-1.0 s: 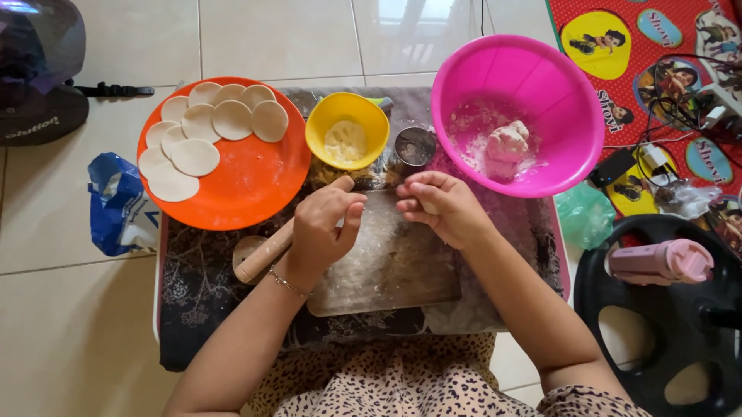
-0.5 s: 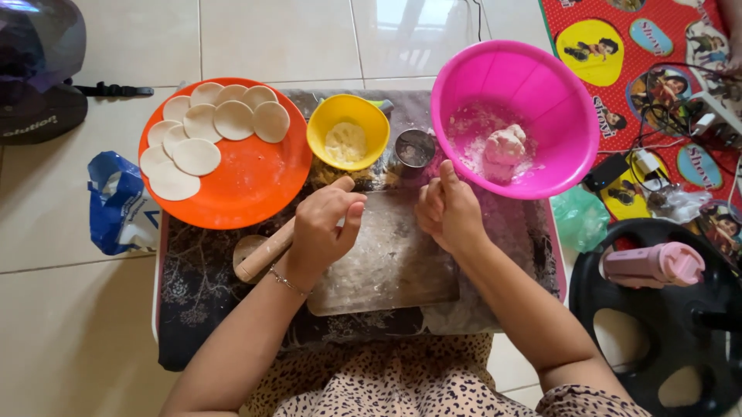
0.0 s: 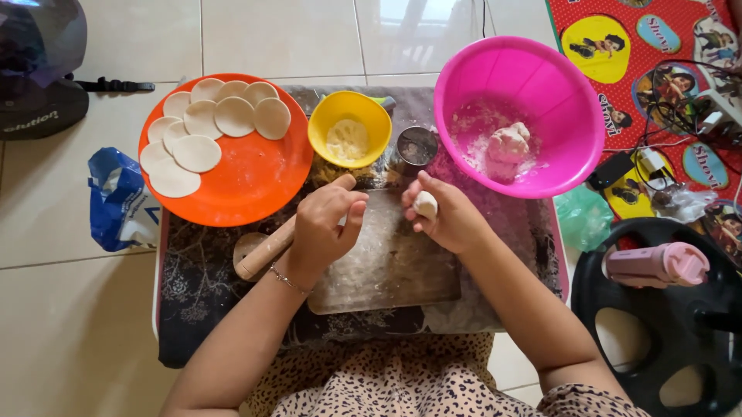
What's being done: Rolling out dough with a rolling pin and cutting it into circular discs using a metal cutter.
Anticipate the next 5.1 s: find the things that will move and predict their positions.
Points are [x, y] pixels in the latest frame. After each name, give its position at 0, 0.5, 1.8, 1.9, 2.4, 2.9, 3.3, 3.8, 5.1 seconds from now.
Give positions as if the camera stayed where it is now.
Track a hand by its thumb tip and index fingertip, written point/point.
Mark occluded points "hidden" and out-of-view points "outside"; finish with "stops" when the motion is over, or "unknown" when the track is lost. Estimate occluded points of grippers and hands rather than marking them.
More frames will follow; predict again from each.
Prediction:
wooden rolling pin: [291, 231] [291, 231] [403, 210] [458, 208] [479, 205] [480, 211] stops
small dough ball: [425, 205] hidden [286, 194] [295, 200] [312, 203] [327, 206] [314, 210] [313, 197] hidden
left hand: [366, 203]/[371, 196] [367, 205]/[372, 194] [262, 161]/[299, 166] [259, 158]/[300, 174] [280, 151]/[302, 198] [310, 159]/[336, 181] [290, 160]/[310, 199] [303, 158]/[323, 174] [283, 164]/[301, 212]
right hand: [427, 172]/[413, 192] [454, 156]/[436, 206] [421, 214]/[413, 206] [463, 226]/[470, 206] [482, 204]/[489, 206] [404, 196]/[409, 198] [389, 210]/[378, 179] [415, 192]/[401, 186] [413, 186]/[391, 195]

